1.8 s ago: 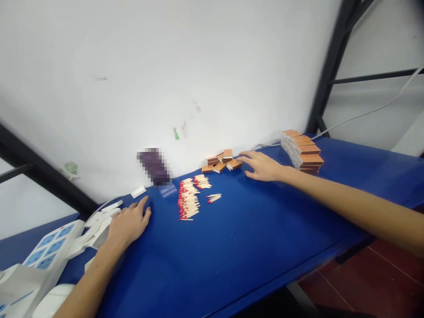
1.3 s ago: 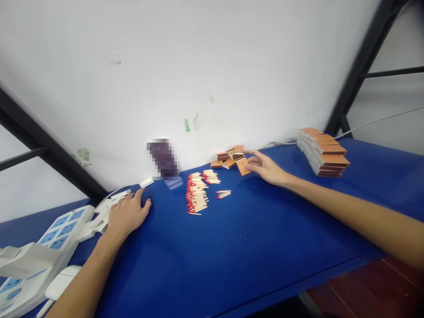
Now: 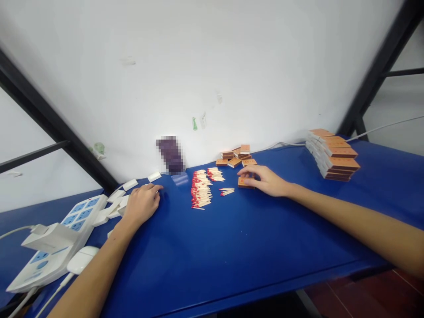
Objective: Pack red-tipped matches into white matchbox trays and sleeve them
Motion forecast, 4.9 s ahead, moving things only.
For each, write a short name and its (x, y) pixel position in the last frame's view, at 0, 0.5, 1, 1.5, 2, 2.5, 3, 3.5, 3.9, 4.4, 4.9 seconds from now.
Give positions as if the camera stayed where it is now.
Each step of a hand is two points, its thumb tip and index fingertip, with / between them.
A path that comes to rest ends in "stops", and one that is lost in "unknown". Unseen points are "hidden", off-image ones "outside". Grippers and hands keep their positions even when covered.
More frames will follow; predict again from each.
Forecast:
white matchbox tray: hidden (188, 187) (253, 230) (250, 228) (250, 228) (249, 229) (249, 233) stops
small bunch of red-tipped matches: (227, 191) (227, 191) (227, 191) (227, 191) (227, 191) (227, 191) (227, 191) (227, 191) (229, 194) (230, 201) (230, 205)
left hand: (158, 192)/(162, 188) (191, 199)/(195, 201) (247, 216)/(246, 222) (222, 218)/(209, 230) (229, 237)/(212, 242) (237, 238)/(236, 228) (254, 251)/(247, 220) (232, 222)/(232, 207) (195, 198)/(197, 194) (193, 209)/(196, 210) (199, 208)/(198, 214)
right hand: (244, 180)/(238, 176) (240, 194)/(231, 187) (240, 195)/(228, 191) (239, 196)/(227, 193) (240, 198)/(227, 196) (239, 197)/(227, 192) (239, 197)/(226, 189) (239, 197)/(227, 192) (238, 197)/(227, 194) (237, 200)/(230, 201) (236, 203)/(230, 204)

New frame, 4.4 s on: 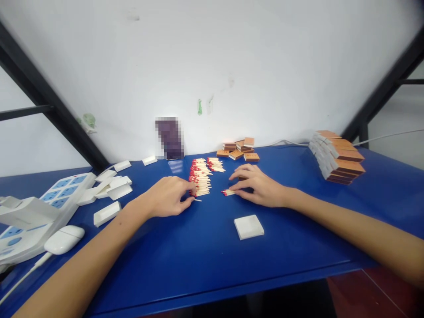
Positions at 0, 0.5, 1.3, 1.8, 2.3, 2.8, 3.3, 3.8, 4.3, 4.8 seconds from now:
left hand: (191, 197)/(193, 199) (196, 197)/(195, 202) (202, 198)/(203, 197) (205, 198)/(205, 201) (201, 197)/(203, 194) (201, 197)/(206, 196) (200, 199)/(206, 195) (195, 201)/(203, 199) (196, 202)/(209, 198) (193, 200)/(211, 198)
right hand: (237, 192)/(229, 192) (237, 195)/(229, 196) (240, 211)/(233, 200) (235, 203)/(231, 198) (236, 202)/(233, 201) stops

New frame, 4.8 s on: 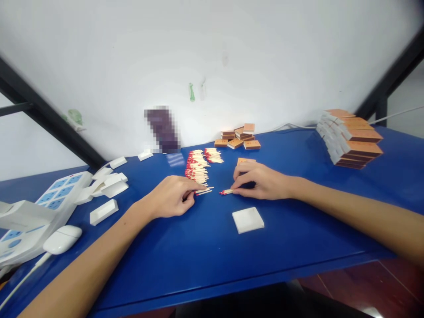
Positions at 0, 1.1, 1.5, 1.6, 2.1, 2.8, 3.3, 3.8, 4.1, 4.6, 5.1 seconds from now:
small bunch of red-tipped matches: (226, 192) (203, 195) (218, 195) (222, 194) (230, 192) (231, 194) (233, 193) (233, 192) (247, 211) (245, 221) (241, 217)
left hand: (189, 195)/(208, 192) (193, 198)/(206, 196) (218, 198)/(221, 198) (223, 197)/(225, 197) (226, 194)/(226, 194) (226, 197)/(222, 198) (229, 195)/(222, 197) (229, 196)/(222, 198) (241, 217)/(233, 220) (246, 231)/(240, 220) (243, 226)/(237, 217)
right hand: (235, 193)/(231, 195) (211, 197)/(213, 199) (226, 196)/(226, 197) (230, 194)/(230, 196) (233, 193)/(235, 195) (238, 197)/(239, 196) (236, 196)/(240, 196) (239, 195)/(242, 196) (255, 219)/(261, 218) (256, 223)/(258, 223) (249, 221)/(251, 222)

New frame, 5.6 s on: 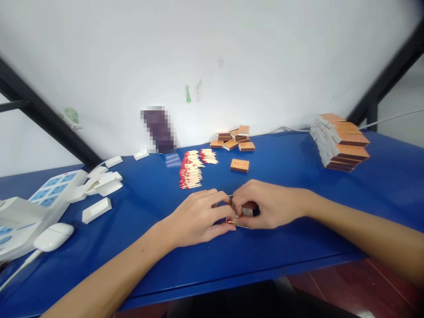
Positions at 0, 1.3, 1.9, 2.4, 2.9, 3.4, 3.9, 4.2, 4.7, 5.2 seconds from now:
white matchbox tray: (237, 220) (231, 222) (227, 212) (222, 193) (220, 194) (221, 195) stops
small bunch of red-tipped matches: (233, 221) (230, 225) (227, 216) (222, 196) (219, 198) (221, 198) (219, 199) (220, 200) stops
left hand: (235, 228)/(230, 220) (227, 235)/(221, 221) (222, 221)/(221, 209) (217, 200)/(218, 194) (218, 200)/(217, 196) (220, 201)/(220, 198) (221, 202)/(220, 198) (222, 204)/(221, 200) (220, 202)/(222, 196) (223, 206)/(220, 199)
right hand: (240, 223)/(246, 223) (231, 207)/(231, 199) (229, 196)/(227, 196) (240, 184)/(242, 187) (227, 198)/(227, 200) (226, 197)/(225, 199) (227, 202)/(224, 204) (228, 205)/(227, 208) (228, 200)/(222, 198) (228, 203)/(225, 202)

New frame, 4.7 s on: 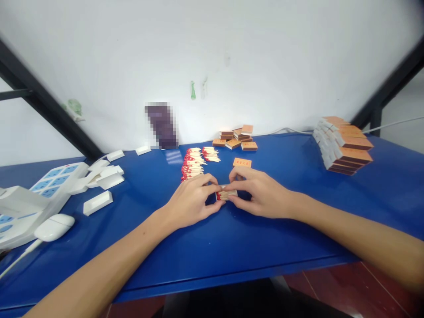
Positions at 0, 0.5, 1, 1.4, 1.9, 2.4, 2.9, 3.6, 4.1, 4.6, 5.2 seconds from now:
white matchbox tray: (226, 193) (225, 195) (225, 192) (225, 204) (220, 220) stops
small bunch of red-tipped matches: (225, 196) (223, 199) (223, 195) (225, 208) (220, 225) stops
left hand: (222, 199)/(223, 193) (225, 203)/(222, 197) (189, 170)/(189, 174) (189, 184)/(192, 187) (185, 173)/(182, 178) (177, 162)/(168, 173) (183, 186)/(161, 184) (185, 186)/(166, 187) stops
right hand: (231, 198)/(223, 195) (230, 200)/(227, 200) (230, 194)/(221, 179) (228, 215)/(217, 198) (220, 199)/(210, 188) (204, 188)/(198, 184) (206, 188)/(200, 187) (206, 190)/(199, 191) (206, 188)/(200, 188) (204, 192)/(201, 191) (204, 189)/(199, 190)

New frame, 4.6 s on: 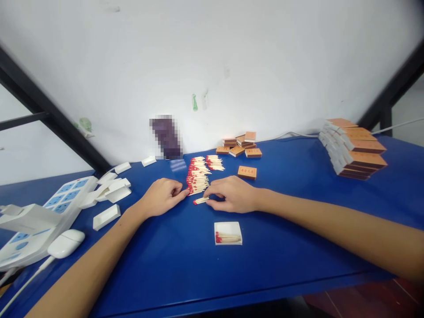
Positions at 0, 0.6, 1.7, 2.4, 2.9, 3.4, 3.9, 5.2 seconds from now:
right hand: (211, 203)/(207, 202) (210, 199)/(205, 200) (212, 198)/(204, 198) (213, 200)/(203, 204) (213, 200)/(202, 202) (212, 198)/(201, 197) (211, 196)/(204, 194) (211, 196)/(204, 193)

